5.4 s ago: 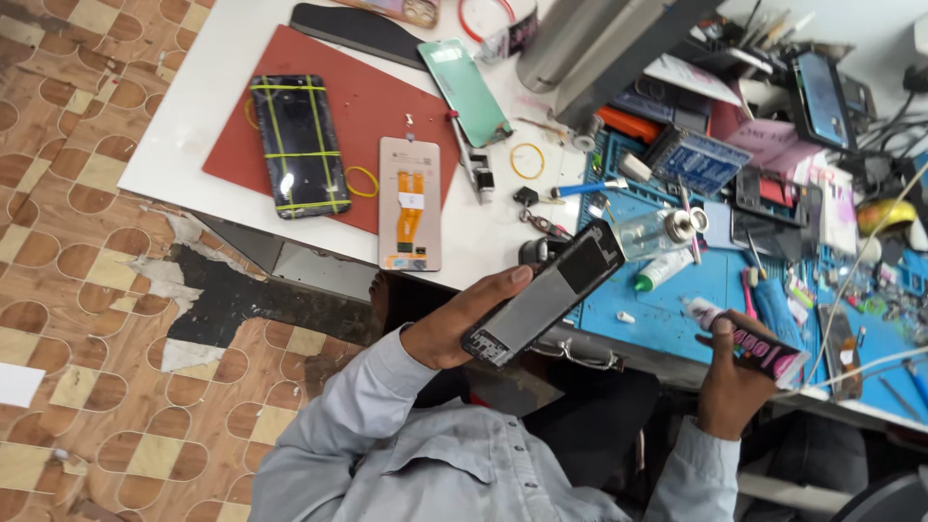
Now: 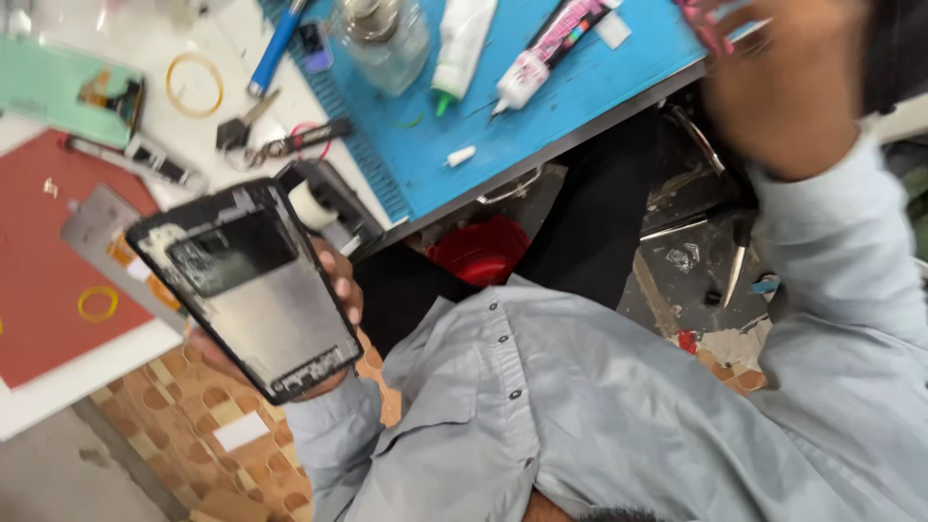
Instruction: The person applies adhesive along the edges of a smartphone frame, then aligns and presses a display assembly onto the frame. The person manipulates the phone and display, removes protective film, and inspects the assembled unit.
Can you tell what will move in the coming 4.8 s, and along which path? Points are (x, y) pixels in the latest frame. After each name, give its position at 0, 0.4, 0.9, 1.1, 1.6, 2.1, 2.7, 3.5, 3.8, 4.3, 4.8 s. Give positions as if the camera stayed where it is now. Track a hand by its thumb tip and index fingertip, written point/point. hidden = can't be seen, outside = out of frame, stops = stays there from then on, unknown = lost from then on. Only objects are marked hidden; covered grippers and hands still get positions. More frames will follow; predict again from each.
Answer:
black smartphone frame: (246, 290) (251, 305) (308, 275) (360, 263) (420, 252) (447, 273) (455, 273) (445, 276) (443, 276) (437, 280) (434, 283)
white, pink and black adhesive tube: (551, 46) (561, 49) (671, 20) (665, 33) (649, 66) (632, 240) (625, 262) (610, 265) (607, 265) (601, 270) (593, 269)
left hand: (184, 338)/(289, 239) (189, 349)/(285, 258) (237, 310)/(344, 231) (278, 287)/(382, 226) (343, 280)/(432, 244) (385, 310)/(453, 250) (403, 314)/(458, 250) (392, 315)/(454, 252) (389, 315)/(452, 252) (381, 319)/(444, 256) (377, 326)/(441, 261)
right hand: (711, 29)/outside (577, 57)/(569, 20) (672, 45)/(720, 34) unknown

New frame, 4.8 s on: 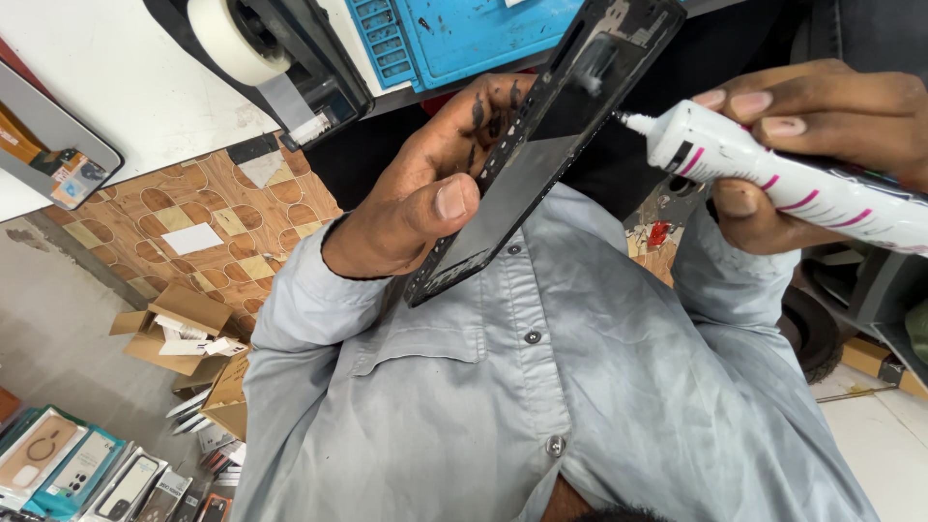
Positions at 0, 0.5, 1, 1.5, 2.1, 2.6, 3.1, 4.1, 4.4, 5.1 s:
white, pink and black adhesive tube: (789, 174) (790, 170) (788, 169) (790, 165) (798, 149) (802, 138) (793, 151) (808, 134) (817, 126) (829, 132)
left hand: (459, 204)/(540, 99) (454, 204)/(535, 105) (453, 207)/(533, 107) (452, 209)/(531, 111) (454, 211)/(532, 114) (452, 210)/(529, 116) (453, 206)/(528, 116) (450, 204)/(529, 115) (453, 203)/(533, 119) (462, 204)/(539, 120)
right hand: (716, 171)/(787, 109) (709, 179)/(788, 108) (715, 167)/(792, 103) (721, 168)/(794, 105) (739, 133)/(806, 83) (758, 141)/(820, 81) (746, 141)/(808, 86) (769, 146)/(833, 80) (778, 144)/(844, 72) (785, 130)/(856, 65)

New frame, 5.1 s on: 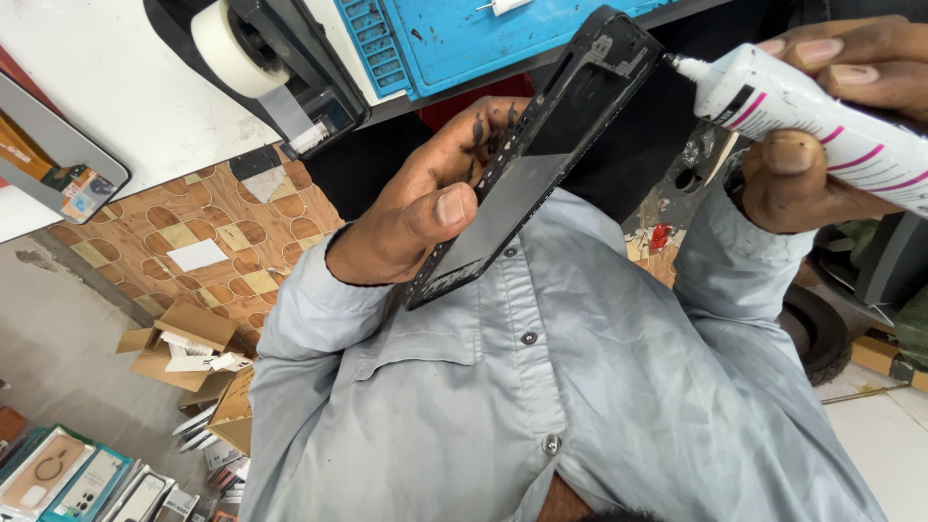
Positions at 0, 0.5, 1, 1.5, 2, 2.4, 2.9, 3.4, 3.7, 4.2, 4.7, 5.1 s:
black smartphone frame: (536, 157) (530, 149) (512, 52) (512, 57) (484, 90) (487, 135) (536, 117) stops
white, pink and black adhesive tube: (826, 126) outside hidden hidden hidden outside (876, 68) (828, 66) (830, 69) (823, 67) stops
left hand: (461, 207)/(536, 124) (473, 166)/(541, 100) (446, 20)/(549, 21) (447, 19)/(553, 22) (412, 58)/(530, 56) (401, 130)/(529, 84) (461, 106)/(567, 107) (454, 97)/(551, 112) (460, 97)/(558, 107) (460, 97)/(558, 106) (458, 99)/(557, 107) (456, 98)/(551, 125)
right hand: (782, 125)/(850, 59) (890, 89)/outside unknown

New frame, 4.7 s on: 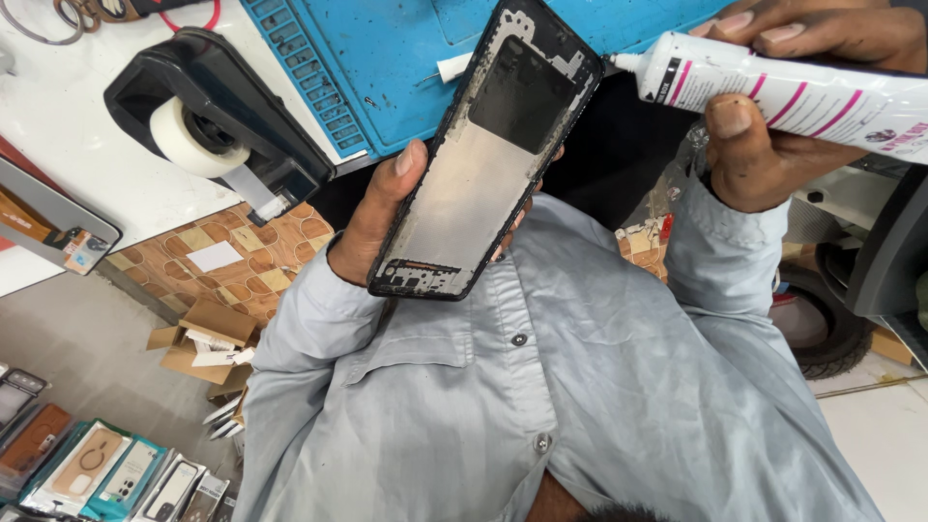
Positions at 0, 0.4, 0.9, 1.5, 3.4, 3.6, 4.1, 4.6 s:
black smartphone frame: (486, 148) (487, 148) (486, 149) (458, 160) (403, 165) (401, 162) (449, 154) (575, 152)
white, pink and black adhesive tube: (786, 96) (783, 95) (782, 95) (910, 5) outside stops
left hand: (403, 150)/(520, 136) (402, 148)/(515, 153) (402, 151)/(516, 155) (372, 139)/(509, 137) (325, 127)/(466, 81) (322, 123)/(459, 80) (385, 111)/(512, 83) (556, 101)/(635, 75)
right hand: (710, 89)/(787, 31) (711, 85)/(787, 28) (708, 87)/(783, 28) outside unknown

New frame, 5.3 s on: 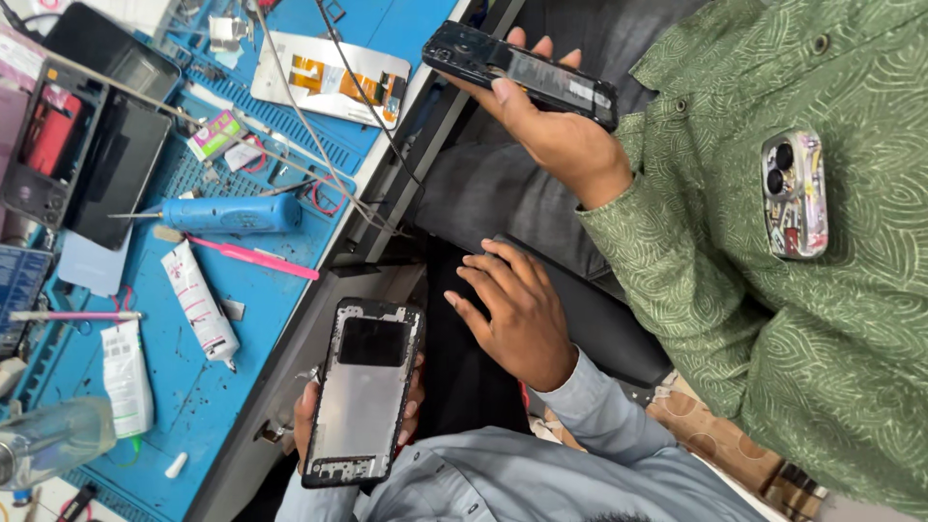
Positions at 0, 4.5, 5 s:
black smartphone frame: (362, 391) (277, 517) (278, 512)
left hand: (301, 386)/(407, 352) (209, 521)/(339, 462) outside/(342, 466)

